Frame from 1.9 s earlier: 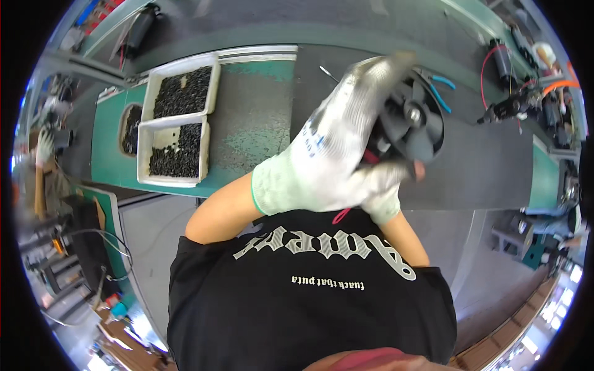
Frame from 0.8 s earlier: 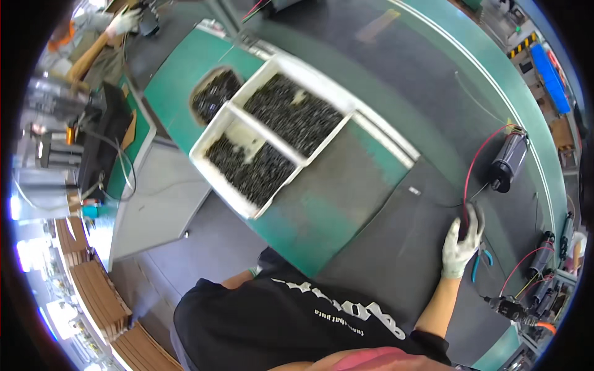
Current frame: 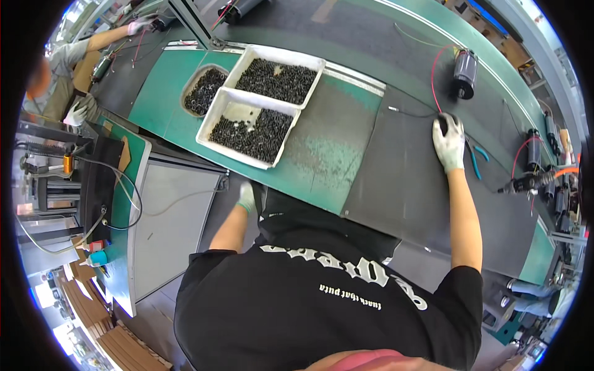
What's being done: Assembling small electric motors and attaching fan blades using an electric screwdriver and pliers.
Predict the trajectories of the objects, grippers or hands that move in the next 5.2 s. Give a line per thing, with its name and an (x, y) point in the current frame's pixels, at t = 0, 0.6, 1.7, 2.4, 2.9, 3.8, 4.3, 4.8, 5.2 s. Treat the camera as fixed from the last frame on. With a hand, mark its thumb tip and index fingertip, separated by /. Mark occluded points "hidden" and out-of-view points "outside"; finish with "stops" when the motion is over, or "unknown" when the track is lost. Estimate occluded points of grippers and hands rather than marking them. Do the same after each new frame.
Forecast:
gray electric motor with black fan: (243, 7) (243, 7) outside (381, 57) (406, 140) (398, 144) stops
electric screwdriver: (529, 183) (529, 183) (529, 183) (529, 183) (529, 183) (527, 179) (487, 201) (475, 208) (463, 212)
left hand: (256, 179)/(260, 181) (165, 119)/(159, 123) (173, 132)/(163, 120) (170, 115)/(152, 121) (252, 75)/(247, 67) (294, 83)/(294, 73) (398, 178)/(409, 183) (410, 186)/(418, 191) (408, 199)/(411, 212)
right hand: (440, 125)/(446, 117) (433, 114)/(439, 104) (229, 22)/(232, 24) (399, 72)/(402, 79) (392, 186)/(387, 189) (520, 179)/(519, 168) (497, 192)/(499, 169) (488, 196)/(490, 174) (480, 197)/(482, 180)

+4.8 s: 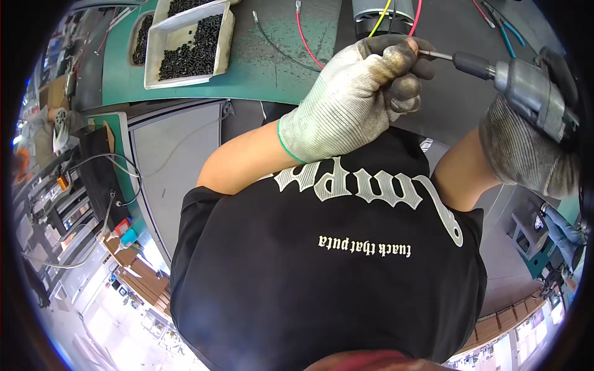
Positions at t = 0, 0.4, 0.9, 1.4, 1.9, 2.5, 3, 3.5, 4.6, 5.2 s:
gray electric motor with black fan: (382, 13) (382, 13) (388, 29) (384, 28) (391, 30) outside outside outside (398, 26) (412, 21)
electric screwdriver: (531, 93) (506, 96) (497, 63) (470, 38) (459, 37) (517, 64) (516, 95) (532, 96) (497, 63) (518, 57)
left hand: (405, 43)/(424, 52) (415, 72)/(426, 93) (376, 51)/(389, 53) (370, 46)/(391, 54) (379, 46)/(405, 58) (386, 67)/(378, 68) (185, 30)/(177, 24) (387, 59)/(406, 62) (388, 55)/(406, 70) (416, 64)/(418, 72)
right hand: (549, 75)/(542, 40) (532, 77)/(528, 51) (519, 50)/(514, 30) (490, 16)/(486, 1) (479, 5)/outside (547, 67)/(543, 51) (545, 91)/(540, 72) unknown

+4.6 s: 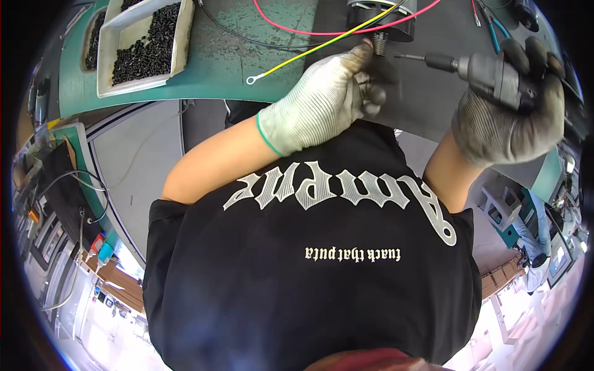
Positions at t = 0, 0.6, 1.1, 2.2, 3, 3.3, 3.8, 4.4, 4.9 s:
gray electric motor with black fan: (381, 15) (397, 10) (394, 11) (389, 17) outside stops
electric screwdriver: (503, 82) (523, 77) (517, 57) (550, 109) (561, 100) (565, 97) stops
blue-handled pliers: (492, 22) (492, 22) (492, 22) (492, 22) (499, 39) (500, 43) (500, 43) (498, 39) (498, 37)
left hand: (374, 49)/(392, 66) (403, 59)/(404, 67) (398, 55)/(403, 63) (386, 51)/(396, 61) (291, 99)/(281, 95) (86, 58)/(80, 60) (95, 38)/(91, 38) (80, 54)/(83, 52) (79, 46)/(79, 46)
right hand: (545, 80)/(540, 41) (507, 39)/(510, 20) (494, 20)/(477, 6) (548, 92)/(559, 97) (511, 61)/(512, 53) (495, 47)/(501, 45) (494, 41)/(501, 43) (492, 39)/(498, 40) (494, 41)/(505, 40)

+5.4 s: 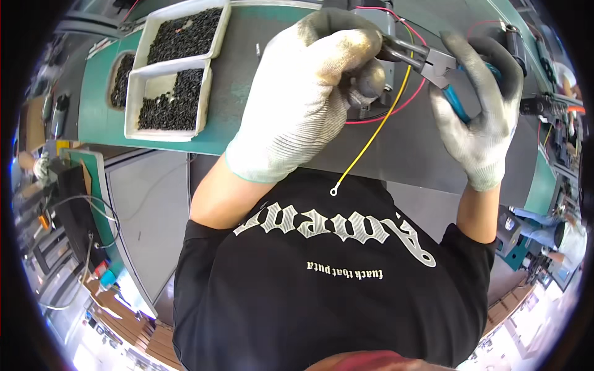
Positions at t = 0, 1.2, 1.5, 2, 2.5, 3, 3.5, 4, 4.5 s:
gray electric motor with black fan: (376, 28) (370, 55) (408, 69) (449, 105) (442, 113) (439, 7) outside stops
blue-handled pliers: (444, 72) (422, 53) (481, 89) (500, 128) (478, 105) (464, 92) stops
left hand: (346, 50)/(369, 44) (389, 3)/(353, 4) (460, 62)/outside (444, 165)/(491, 78) (430, 183)/(478, 71) (388, 174)/(413, 133) (330, 167)/(328, 158) (353, 177)/(357, 168) (318, 187)/(321, 179)
right hand: (444, 85)/(454, 40) (420, 56)/(415, 55) (466, 113)/(457, 77) (527, 203)/(529, 139) (464, 91)/(478, 73) (423, 5)/(426, 8) (164, 141)/(167, 99) (161, 130)/(168, 107) (207, 110)/(223, 94)

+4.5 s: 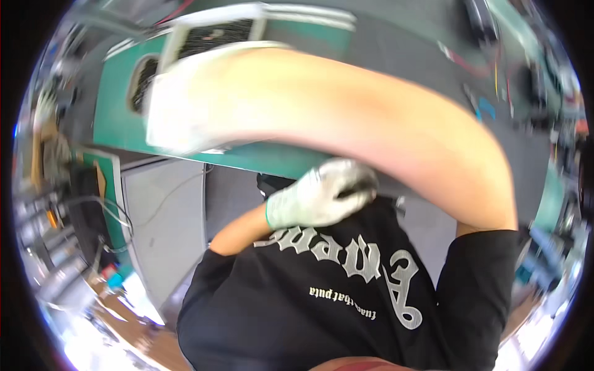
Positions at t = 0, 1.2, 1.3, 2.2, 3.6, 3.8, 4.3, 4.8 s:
gray electric motor with black fan: hidden outside outside (417, 54) (417, 54) (417, 54) (409, 84) (413, 89)
electric screwdriver: (545, 125) (545, 125) (545, 125) (545, 125) (526, 135) (497, 156) (493, 135) (485, 125)
left hand: (342, 206)/(344, 197) (124, 119)/(112, 125) (120, 121)/(110, 127) (196, 43)/(196, 27) (420, 89)/(428, 86) (410, 132)/(411, 152) (393, 114)/(403, 121) (406, 120)/(408, 125)
right hand: (237, 128)/(252, 111) outside outside (469, 146)/(464, 130) (548, 157)/(549, 122) (532, 165)/(533, 134) (523, 140)/(518, 118) (521, 132)/(513, 106)

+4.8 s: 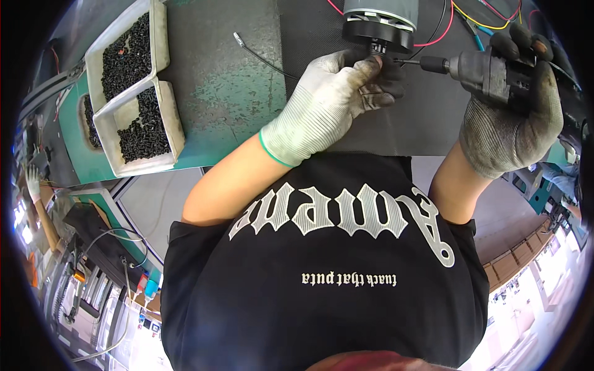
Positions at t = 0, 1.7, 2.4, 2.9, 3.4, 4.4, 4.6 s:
gray electric motor with black fan: (381, 20) outside outside outside outside (382, 1) outside
electric screwdriver: (501, 79) (535, 87) (508, 96) (528, 126) (515, 127) (516, 77) (537, 88)
left hand: (380, 63)/(385, 66) (387, 65)/(402, 79) (129, 117)/(118, 112) (341, 84)/(357, 66) (401, 85)/(413, 104) (382, 56)/(394, 73) (388, 60)/(402, 77)
right hand: (554, 101)/(543, 58) (563, 101)/(558, 71) (532, 99)/(528, 75) (555, 113)/(551, 77) (563, 137)/(564, 107) (503, 53)/(507, 33) unknown

